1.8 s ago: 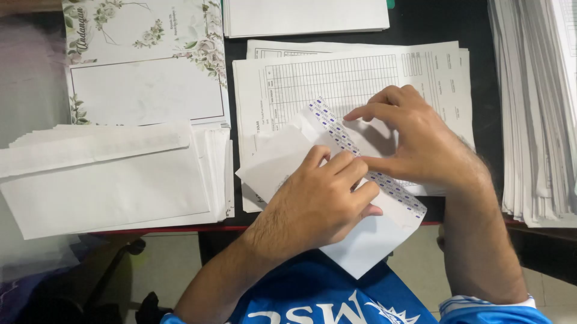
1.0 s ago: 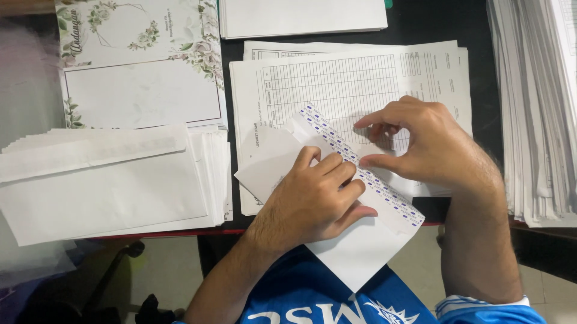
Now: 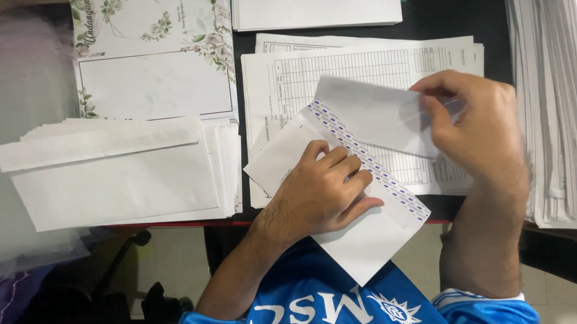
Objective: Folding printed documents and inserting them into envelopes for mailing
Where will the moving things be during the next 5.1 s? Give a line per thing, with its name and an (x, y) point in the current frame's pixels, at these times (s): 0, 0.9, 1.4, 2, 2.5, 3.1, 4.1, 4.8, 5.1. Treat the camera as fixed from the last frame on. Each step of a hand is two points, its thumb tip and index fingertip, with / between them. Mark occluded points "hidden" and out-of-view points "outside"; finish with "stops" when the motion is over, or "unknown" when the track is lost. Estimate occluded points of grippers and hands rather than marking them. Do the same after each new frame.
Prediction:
white envelope with blue-patterned flap strip: (335, 193) (334, 194) (333, 181) (335, 181) (340, 179) (347, 175) (333, 161) (335, 164) (354, 151)
folded white sheet: (383, 117) (384, 94) (413, 117) (397, 127) (378, 137) (358, 136) hidden hidden hidden
left hand: (381, 202)/(360, 178) (378, 202)/(361, 177) (376, 180)/(368, 175) (388, 177)/(370, 188) (399, 186)/(368, 185) (409, 198)/(383, 185) (377, 150)/(365, 121) (387, 171)/(360, 120) (344, 177)/(320, 167)
right hand: (427, 101)/(414, 91) (409, 112)/(402, 89) (430, 136)/(417, 117) (409, 135)/(407, 137) (395, 137)/(395, 119) (372, 173)/(360, 180) (372, 169)/(368, 117) (369, 168)/(360, 144) (381, 145)/(374, 109)

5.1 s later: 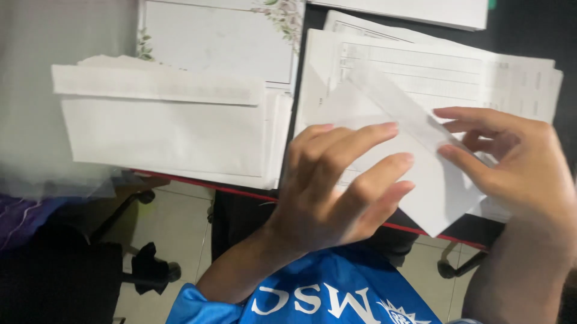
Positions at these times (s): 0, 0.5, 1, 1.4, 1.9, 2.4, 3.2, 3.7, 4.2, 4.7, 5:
white envelope with blue-patterned flap strip: (406, 151) (347, 128) (273, 99) (185, 104) (135, 112) (127, 115) (172, 119) (174, 119) (170, 116) (173, 123) (173, 123)
left hand: (407, 172)/(394, 155) (128, 121)/(49, 90) (124, 122)/(71, 85) (134, 132)/(95, 98) (45, 137)/(40, 92) (33, 132)/(39, 86) (152, 121)/(131, 81) (169, 128)/(156, 89) (174, 127)/(160, 87) (196, 125)/(154, 86) (182, 107)/(157, 84)

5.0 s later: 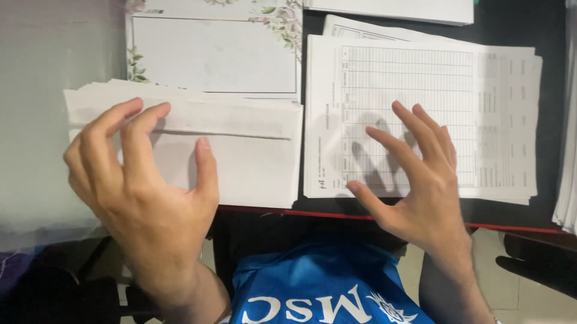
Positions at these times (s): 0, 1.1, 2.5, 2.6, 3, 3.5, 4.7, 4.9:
printed form with table grid: (419, 121) (419, 121) (456, 171) (464, 180) (458, 162) (451, 150) (406, 213) (403, 217)
left hand: (202, 137)/(171, 115) (385, 215)/(386, 184) (324, 194)/(343, 191) (323, 196)/(335, 193) (377, 183)/(339, 133) (376, 189)/(380, 146) (413, 232)/(404, 151) (411, 233)/(400, 163)
right hand: (349, 185)/(366, 134) (388, 214)/(401, 151) unknown

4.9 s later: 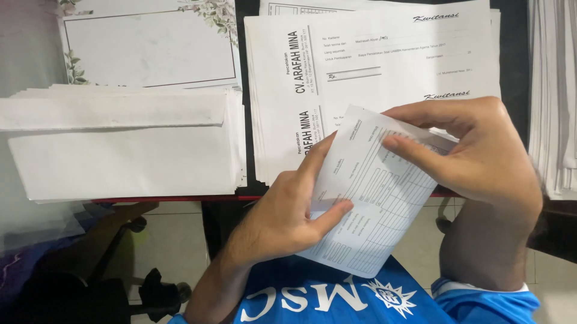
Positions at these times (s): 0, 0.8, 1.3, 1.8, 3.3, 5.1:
printed form with table grid: (374, 193) (360, 190) (356, 185) (355, 186) (360, 178) (426, 128)
left hand: (352, 205)/(342, 135) (338, 151)/(329, 94) (334, 148)/(329, 91) (333, 147)/(330, 92) (336, 147)/(335, 94) (345, 140)/(342, 99)
right hand: (390, 146)/(383, 122) (346, 121)/(337, 112) (341, 120)/(337, 114) (343, 118)/(339, 114) (354, 107)/(354, 102) (521, 40)/(515, 71)

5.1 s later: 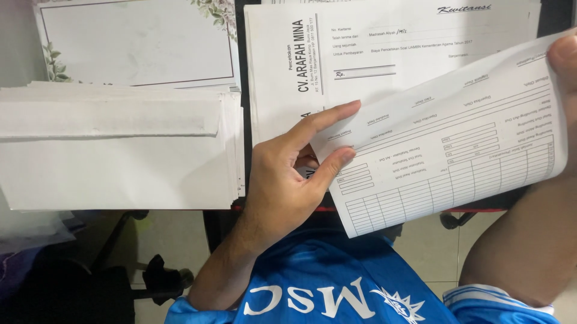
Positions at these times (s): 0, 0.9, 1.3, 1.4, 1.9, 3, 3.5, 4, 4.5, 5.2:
printed form with table grid: (442, 137) (411, 149) (415, 139) (418, 137) (408, 131) (401, 126) (391, 120) (382, 117) (372, 112) (371, 116)
left hand: (352, 154)/(350, 109) (335, 141)/(345, 99) (340, 123)/(354, 86) (340, 121)/(353, 84) (324, 108)/(343, 63) (319, 88)/(340, 51) (305, 93)/(341, 70) (324, 91)/(339, 73) (334, 123)/(344, 67) (359, 113)/(352, 68)
right hand: (560, 39)/(548, 73) (504, 60)/(511, 57) (507, 54)/(512, 56) (507, 54)/(514, 57) (488, 58)/(493, 61) (491, 66)/(483, 55) (467, 64)/(452, 61) (459, 74)/(445, 67) (400, 111)/(409, 53) (370, 125)/(393, 58)

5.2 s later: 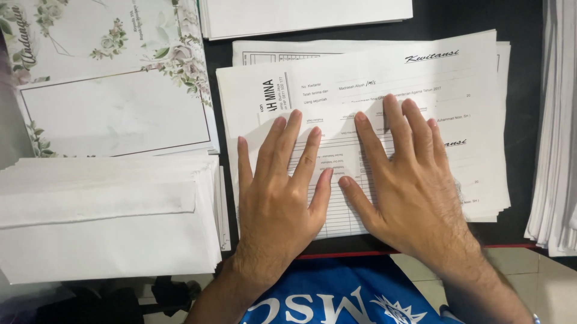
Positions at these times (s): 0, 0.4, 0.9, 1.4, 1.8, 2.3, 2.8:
left hand: (330, 169)/(319, 129) (333, 169)/(327, 130) (330, 166)/(325, 127) (331, 170)/(325, 121) (332, 177)/(325, 124) stops
right hand: (341, 181)/(360, 115) (342, 178)/(361, 110) (339, 176)/(360, 110) (333, 181)/(348, 113) (341, 175)/(349, 115) (323, 181)/(348, 118) (343, 199)/(350, 134)

